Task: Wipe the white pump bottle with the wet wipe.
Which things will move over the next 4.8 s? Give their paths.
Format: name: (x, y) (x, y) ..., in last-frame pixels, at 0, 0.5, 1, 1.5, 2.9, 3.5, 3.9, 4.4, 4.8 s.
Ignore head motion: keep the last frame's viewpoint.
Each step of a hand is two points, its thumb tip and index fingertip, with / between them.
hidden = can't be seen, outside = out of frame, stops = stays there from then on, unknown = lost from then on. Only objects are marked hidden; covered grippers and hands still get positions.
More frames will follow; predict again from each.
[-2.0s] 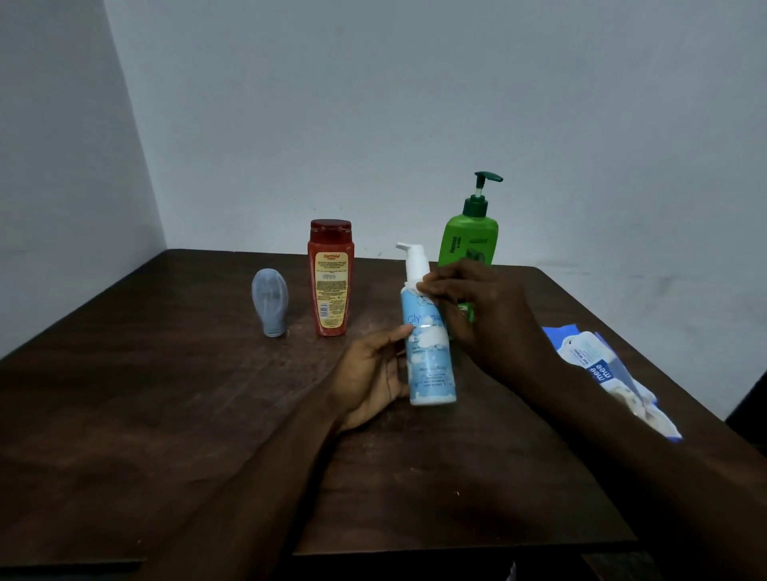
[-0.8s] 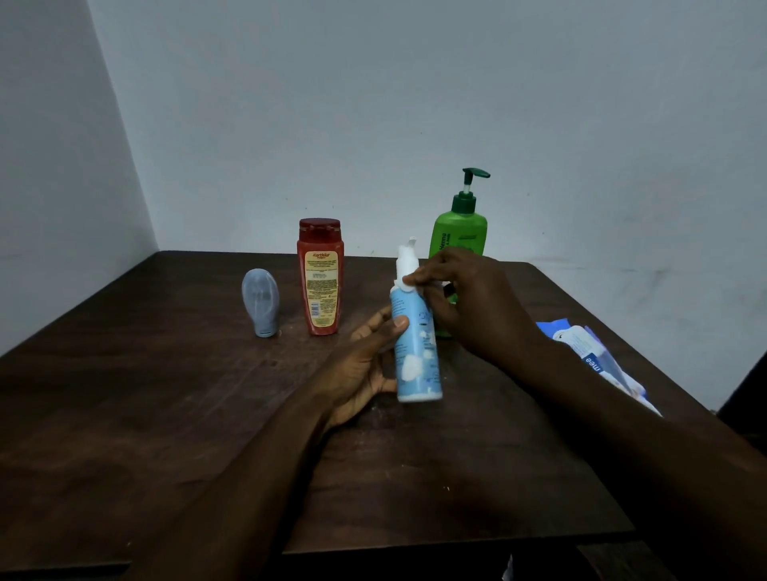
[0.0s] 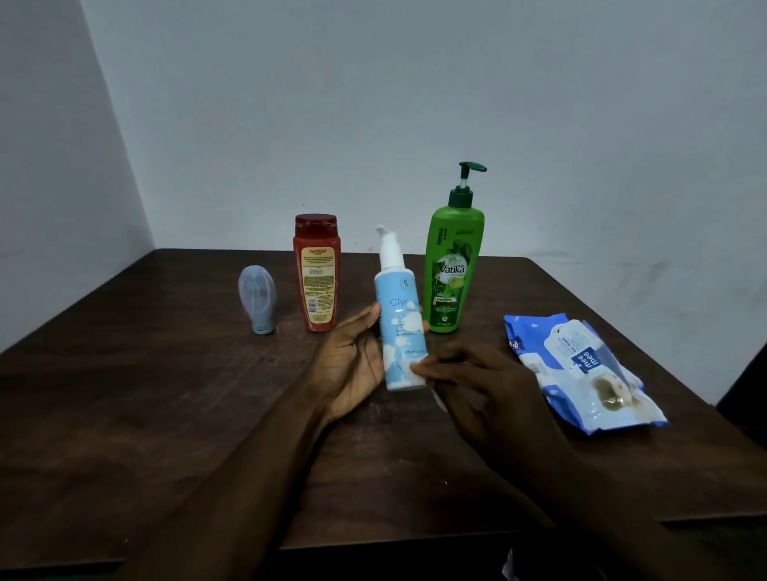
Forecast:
white pump bottle with light blue label: (399, 317) (396, 316) (404, 332) (399, 329) (407, 323) stops
white wet wipe: (434, 393) (416, 383) (400, 317) (385, 375) (434, 303) (431, 302) (433, 301) (435, 309) (432, 310)
left hand: (386, 309)/(411, 304) (383, 308)/(407, 300) (395, 303)/(426, 302) (390, 311)/(412, 304) (396, 309)/(401, 292) (397, 327)/(395, 295) (409, 327)/(411, 301) (415, 332)/(399, 294) (402, 327)/(410, 305)
right hand: (433, 375)/(420, 361) (436, 386)/(418, 371) (416, 311)/(408, 301) (403, 378)/(393, 367) (444, 301)/(438, 287) (438, 292)/(432, 283) (441, 294)/(435, 280) (439, 292)/(430, 280) (431, 286)/(414, 283)

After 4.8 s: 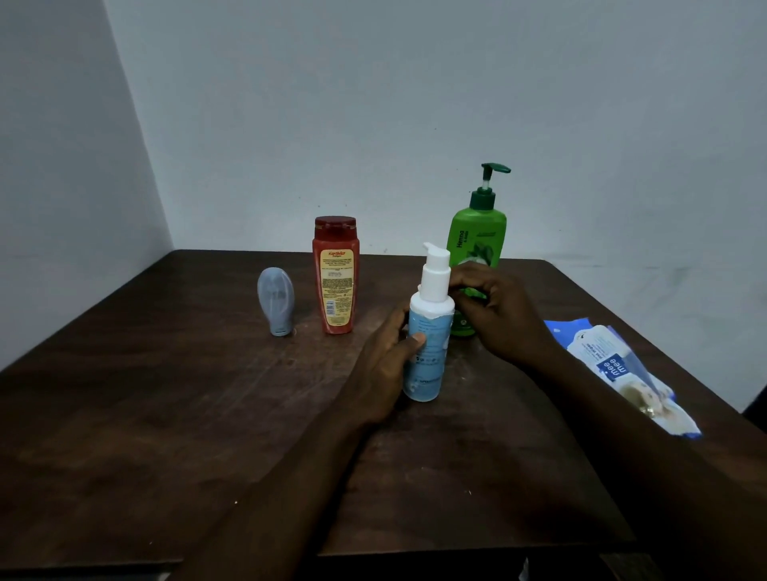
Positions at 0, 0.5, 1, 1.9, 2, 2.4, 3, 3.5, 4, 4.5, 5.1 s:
white pump bottle with light blue label: (429, 328) (424, 329) (412, 319) (420, 325) (420, 324) (416, 324) (420, 325) (419, 325) (421, 327) (433, 336) (437, 339)
white wet wipe: (453, 315) (449, 316) (474, 362) (461, 355) (477, 345) (446, 322) (432, 360) (474, 333) (464, 376) (471, 249) (451, 266)
left hand: (423, 332)/(431, 310) (406, 316)/(422, 303) (404, 308)/(416, 306) (398, 303)/(429, 311) (401, 304)/(428, 312) (404, 302)/(432, 313) (408, 302)/(427, 314) (410, 302)/(424, 312) (421, 307)/(423, 306) (450, 350)/(444, 313) (458, 359)/(450, 320)
right hand: (453, 290)/(435, 288) (459, 321)/(446, 295) (478, 377)/(482, 346) (488, 365)/(474, 354) (491, 353)/(481, 337) (480, 342)/(449, 323) (464, 363)/(439, 357) (476, 346)/(486, 318) (458, 381)/(470, 359) (492, 277)/(485, 245) (472, 276)/(471, 261)

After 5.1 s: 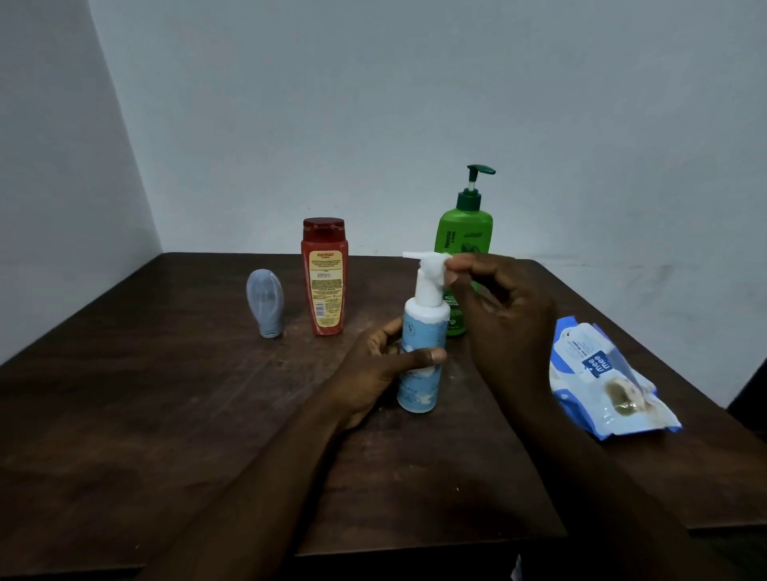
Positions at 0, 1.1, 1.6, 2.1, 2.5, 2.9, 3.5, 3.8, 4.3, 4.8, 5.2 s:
white pump bottle with light blue label: (424, 339) (424, 339) (432, 342) (429, 342) (425, 344) (429, 343) (432, 345) (442, 345) (432, 343) stops
white wet wipe: (436, 267) (445, 262) (430, 253) (450, 251) (414, 274) (419, 259) (419, 262) (434, 262) (466, 249) (436, 268) (423, 300)
left hand: (444, 359)/(437, 320) (439, 363)/(438, 323) (443, 364)/(444, 323) (439, 363)/(440, 324) (440, 361)/(441, 322) (442, 362)/(440, 321) (444, 369)/(443, 325) (449, 372)/(451, 326) (447, 364)/(440, 320) (452, 347)/(443, 305) (449, 346)/(438, 298)
right hand: (457, 276)/(455, 262) (454, 275)/(448, 259) (439, 257)/(425, 243) (454, 264)/(461, 238) (440, 265)/(419, 258) (404, 269)/(408, 243) (433, 255)/(412, 256) (440, 260)/(418, 257) (482, 235)/(462, 225) (448, 291)/(454, 269) (447, 316)/(440, 298)

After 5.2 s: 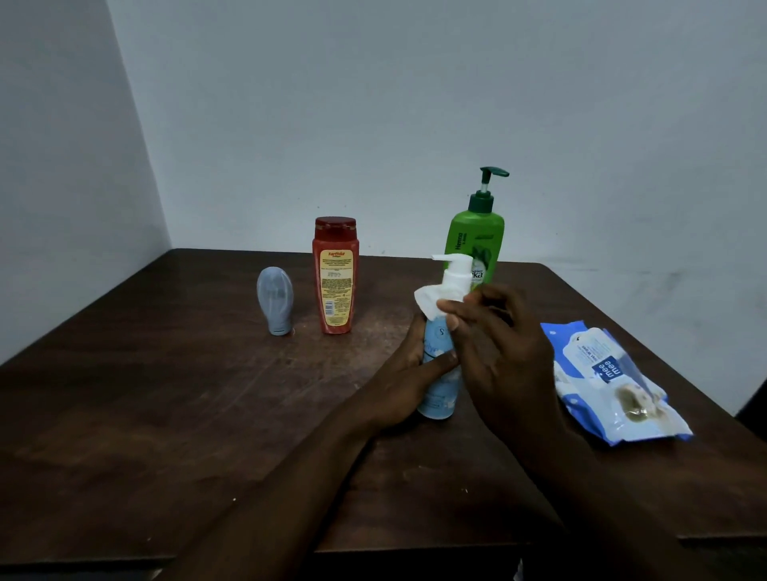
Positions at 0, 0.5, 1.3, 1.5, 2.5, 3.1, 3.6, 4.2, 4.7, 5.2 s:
white pump bottle with light blue label: (442, 341) (446, 345) (457, 347) (466, 350) (456, 344) stops
white wet wipe: (436, 300) (469, 280) (456, 290) (475, 287) (490, 321) (454, 311) (485, 289) (519, 286) (549, 283) (520, 280)
left hand: (460, 346)/(450, 298) (457, 358)/(457, 321) (445, 358)/(456, 324) (452, 357)/(463, 328) (471, 371)/(440, 329) (464, 359)/(439, 326) (469, 363)/(443, 328) (469, 364)/(444, 327) (465, 354)/(437, 323) (464, 352)/(441, 331)
right hand: (460, 316)/(453, 298) (466, 286)/(444, 279) (470, 274)/(437, 285) (485, 277)/(456, 284) (496, 344)/(505, 325) (488, 326)/(476, 302) (499, 303)/(491, 285) (529, 280)/(524, 269) (571, 293)/(560, 284) (520, 300)/(531, 265)

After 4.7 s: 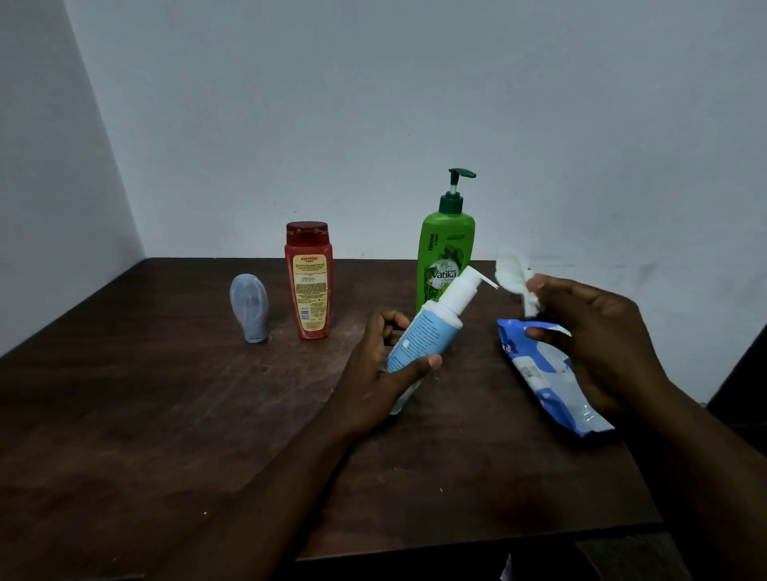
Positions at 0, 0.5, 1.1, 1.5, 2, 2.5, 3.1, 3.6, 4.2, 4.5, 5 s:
white pump bottle with light blue label: (429, 338) (430, 341) (428, 340) (408, 331) (394, 333) (393, 337) (391, 335) (394, 324) (391, 306) (388, 304) (384, 298)
white wet wipe: (516, 280) (489, 279) (511, 277) (450, 326) (435, 375) (427, 368) (450, 353) (432, 342) (411, 331) (411, 327) (404, 334)
left hand: (438, 354)/(411, 324) (437, 352)/(415, 331) (431, 349)/(414, 329) (416, 327)/(405, 316) (402, 318)/(407, 318) (389, 312)/(408, 313) (387, 308)/(408, 313) (395, 325)/(396, 305) (386, 342)/(370, 294) (381, 338)/(361, 297) (384, 338)/(363, 304)
right hand: (537, 290)/(527, 282) (489, 298)/(499, 264) (502, 287)/(507, 264) (457, 332)/(452, 308) (453, 387)/(440, 376) (427, 384)/(435, 359) (447, 381)/(444, 376) (435, 353)/(431, 336) (401, 340)/(406, 322) (406, 333)/(406, 318) (401, 346)/(399, 321)

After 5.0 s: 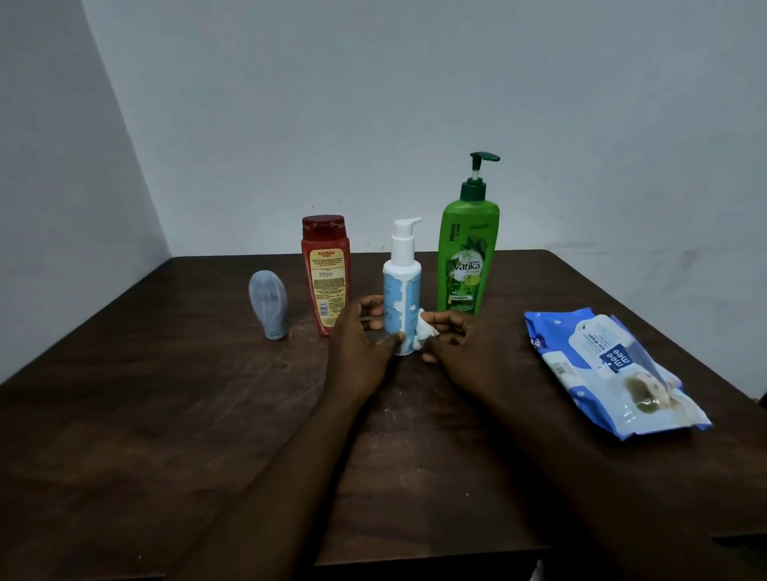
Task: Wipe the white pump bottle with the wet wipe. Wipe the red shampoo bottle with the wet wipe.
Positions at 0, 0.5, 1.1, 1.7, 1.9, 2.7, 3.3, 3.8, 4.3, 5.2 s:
white pump bottle with light blue label: (401, 294) (401, 280) (396, 278) stops
white wet wipe: (424, 329) (417, 312) (412, 311) (413, 313) (420, 309) (405, 314) (418, 288) (392, 287) (392, 311) (396, 342)
red shampoo bottle: (326, 274) (326, 274) (326, 274) (326, 274) (326, 274) (328, 277) (375, 338) (384, 341) stops
left hand: (403, 334)/(382, 299) (420, 342)/(382, 291) (417, 342)/(379, 292) (418, 340)/(378, 290) (387, 319)/(369, 279) (340, 237)/(316, 212) (367, 265)/(373, 272) (351, 262)/(393, 273) (340, 273)/(390, 278) (345, 273)/(389, 269)
right hand: (422, 342)/(420, 316) (418, 326)/(420, 296) (411, 324)/(417, 299) (416, 325)/(417, 297) (425, 320)/(425, 294) (411, 328)/(407, 301) (432, 293)/(428, 269) (405, 292)/(403, 276) (399, 327)/(390, 311) (404, 361)/(392, 347)

